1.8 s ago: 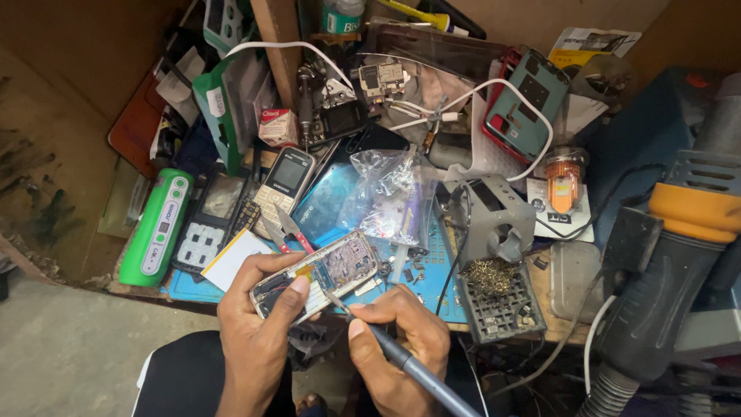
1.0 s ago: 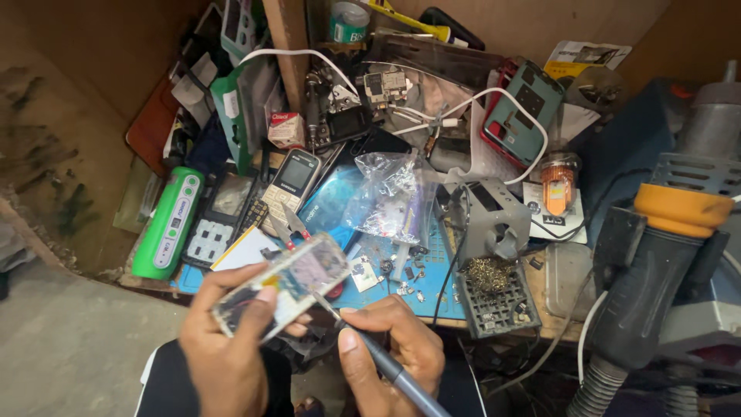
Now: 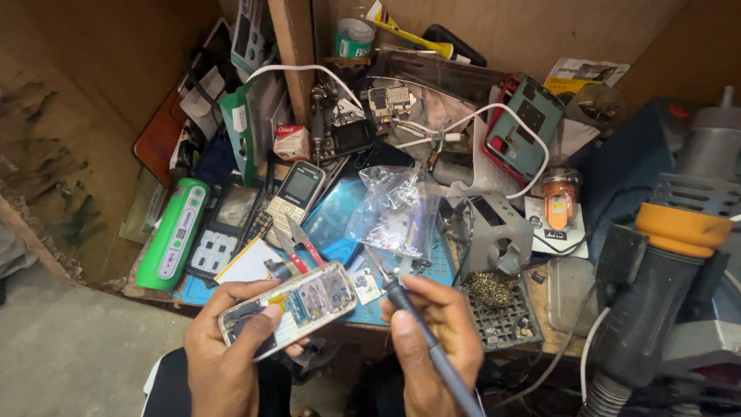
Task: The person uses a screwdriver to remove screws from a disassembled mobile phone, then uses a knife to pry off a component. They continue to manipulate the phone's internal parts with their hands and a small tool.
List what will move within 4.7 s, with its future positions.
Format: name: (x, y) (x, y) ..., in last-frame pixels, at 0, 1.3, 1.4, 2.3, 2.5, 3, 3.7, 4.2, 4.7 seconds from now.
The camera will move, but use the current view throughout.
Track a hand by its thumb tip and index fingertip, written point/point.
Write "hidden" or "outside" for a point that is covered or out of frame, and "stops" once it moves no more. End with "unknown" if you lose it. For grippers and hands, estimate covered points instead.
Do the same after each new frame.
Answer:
disassembled white phone: (289, 310) (328, 298) (328, 297) (328, 298) (329, 297) (328, 298) (330, 299) (329, 300) (300, 293)
soldering iron: (426, 339) (539, 336) (544, 332) (560, 318) (561, 317) (533, 315) (537, 320) (533, 309) (533, 309)
left hand: (275, 309)/(275, 286) (315, 297)/(316, 278) (315, 296)/(315, 277) (315, 297)/(316, 279) (317, 294)/(317, 278) (316, 297)/(316, 277) (317, 298)/(317, 279) (317, 298)/(319, 281) (285, 296)/(284, 273)
right hand: (403, 320)/(411, 286) (520, 330)/(543, 318) (520, 318)/(536, 310) (519, 280)/(525, 263) (513, 275)/(518, 257) (499, 282)/(508, 255) (527, 316)/(552, 280) (484, 355)/(482, 351) (405, 305)/(401, 281)

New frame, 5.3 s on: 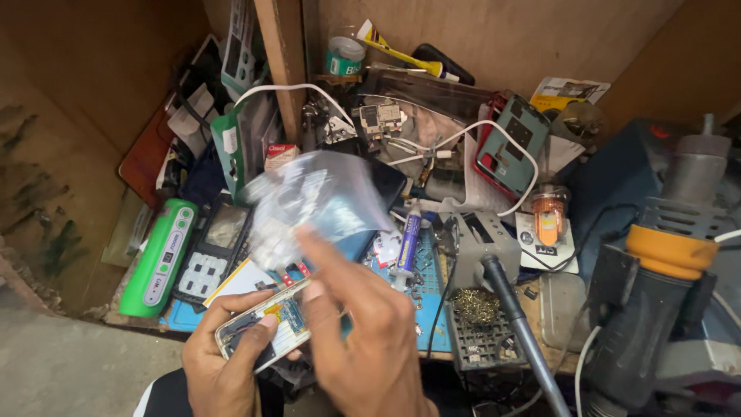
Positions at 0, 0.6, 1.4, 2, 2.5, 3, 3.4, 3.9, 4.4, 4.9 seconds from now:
disassembled white phone: (281, 323) (294, 324) (287, 326) (286, 330) (289, 327) (297, 326) stops
clear plastic bag of parts: (315, 206) (401, 125) (403, 164) stops
blue smartphone: (361, 208) (361, 208) (340, 209) (363, 193) (348, 211) stops
thin black tweezers: (255, 212) (255, 212) (255, 212) (255, 212) (255, 212) (255, 212) (259, 197) (286, 201) (303, 235) (323, 249)
left hand: (270, 324)/(270, 300) (279, 322)/(280, 302) (276, 325)/(282, 301) (271, 330)/(276, 304) (276, 325)/(282, 303) (286, 323)/(287, 303) stops
right hand: (317, 286)/(313, 240) (362, 210)/(391, 149) (321, 252)/(343, 208) (289, 273)/(325, 217) (324, 277)/(358, 223) (294, 219)/(279, 199) (270, 219)/(260, 198) (298, 219)/(298, 207) (313, 263)/(313, 238) (333, 282)/(334, 250)

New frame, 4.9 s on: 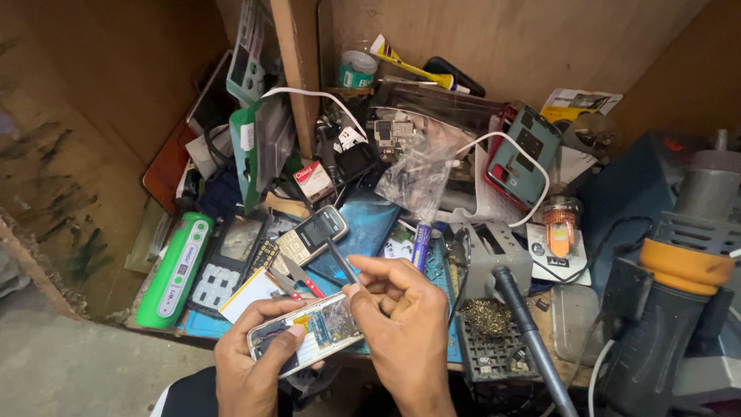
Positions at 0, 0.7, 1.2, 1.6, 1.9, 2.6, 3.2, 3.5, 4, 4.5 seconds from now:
disassembled white phone: (310, 331) (310, 332) (309, 334) (308, 334) (309, 333) (306, 342) (274, 366) (285, 369) (296, 379) (298, 378)
red-handled snips: (296, 280) (296, 280) (296, 280) (296, 280) (296, 280) (296, 280) (297, 288) (332, 255) (314, 306) (367, 292)
thin black tweezers: (339, 257) (328, 243) (309, 206) (302, 202) (287, 205) stops
left hand: (297, 328)/(302, 310) (298, 327)/(301, 308) (297, 330)/(300, 310) (296, 332)/(301, 310) (296, 328)/(301, 308) (290, 341)/(299, 320) (252, 363)/(260, 342) (262, 365)/(268, 344) (272, 373)/(282, 351) (276, 367)/(289, 346)
right hand: (348, 289)/(349, 258) (337, 268)/(342, 248) (309, 220)/(325, 212) (312, 216)/(314, 206) (337, 241)/(334, 228) (360, 261)/(356, 253) (322, 291)/(323, 280) (348, 258)/(344, 246) (303, 309)/(313, 298) (352, 281)/(348, 267)

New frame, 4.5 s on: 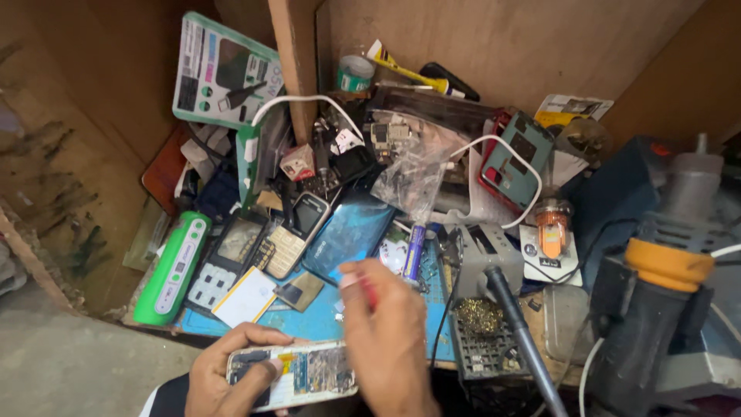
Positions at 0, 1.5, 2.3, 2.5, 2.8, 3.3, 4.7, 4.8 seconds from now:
disassembled white phone: (294, 374) (315, 362) (315, 353) (318, 351) (315, 354) (312, 321) (311, 314) (311, 313)
blue smartphone: (350, 235) (408, 182) (385, 191) stops
red-handled snips: (364, 290) (415, 220) (405, 235) (394, 280) (382, 271) (390, 306) (354, 345) (351, 349)
left hand: (273, 363)/(286, 343) (294, 350)/(305, 326) (296, 346)/(307, 322) (296, 343)/(307, 319) (295, 344)/(306, 321) (290, 324)/(290, 300) (287, 315)/(297, 293) (288, 315)/(296, 291)
right hand: (349, 279)/(345, 265) (393, 231)/(397, 200) (397, 242)/(400, 199) (382, 276)/(369, 245) (378, 275)/(374, 230) (371, 300)/(380, 267) (329, 350)/(351, 311) (329, 355)/(349, 318)

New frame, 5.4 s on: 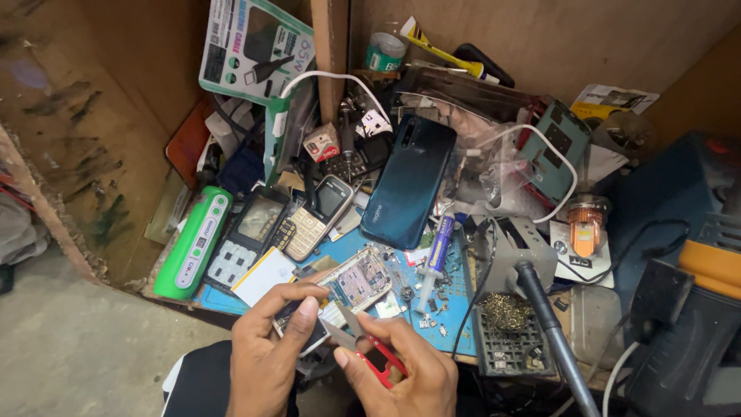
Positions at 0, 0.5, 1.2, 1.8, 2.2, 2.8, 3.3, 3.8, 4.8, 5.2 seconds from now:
disassembled white phone: (333, 300) (335, 309) (340, 316) (353, 320) (367, 304) (351, 296) (333, 292) (334, 292) (337, 299) (338, 299)
red-handled snips: (366, 347) (361, 352) (390, 352) (422, 339) (428, 328) (410, 342) (407, 324) (388, 332) (379, 335) (375, 334)
left hand: (313, 304)/(324, 298) (321, 312)/(328, 311) (276, 288)/(292, 304) (269, 292)/(233, 256) (305, 309)/(319, 283) (320, 306)/(332, 271) (309, 292)/(322, 267) (313, 294)/(321, 269) (321, 305)/(321, 283) (322, 303)/(324, 283)
right hand: (343, 355)/(364, 313) (343, 362)/(357, 317) (350, 346)/(359, 310) (378, 339)/(384, 324) (384, 325)/(392, 309) (376, 327)/(389, 291) (392, 324)/(404, 282) (368, 330)/(386, 289) (362, 334)/(373, 309) (357, 336)/(369, 305)

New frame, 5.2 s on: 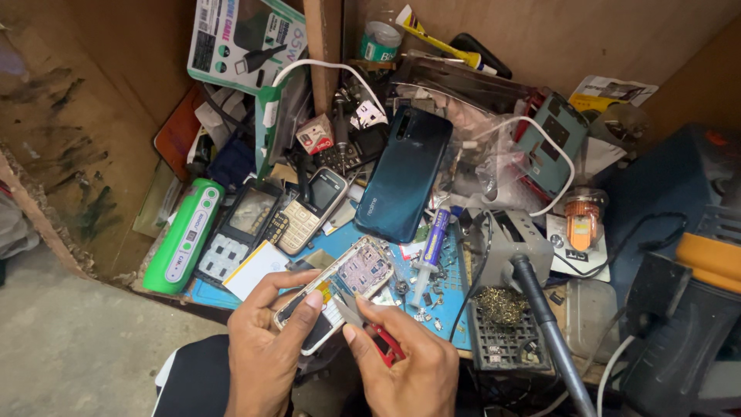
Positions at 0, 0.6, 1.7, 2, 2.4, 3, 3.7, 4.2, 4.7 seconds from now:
right hand: (353, 332)/(365, 300) (349, 323)/(361, 302) (349, 323)/(361, 301) (349, 323)/(359, 300) (349, 320)/(359, 301) (345, 322)/(359, 300) (346, 317)/(357, 300) stops

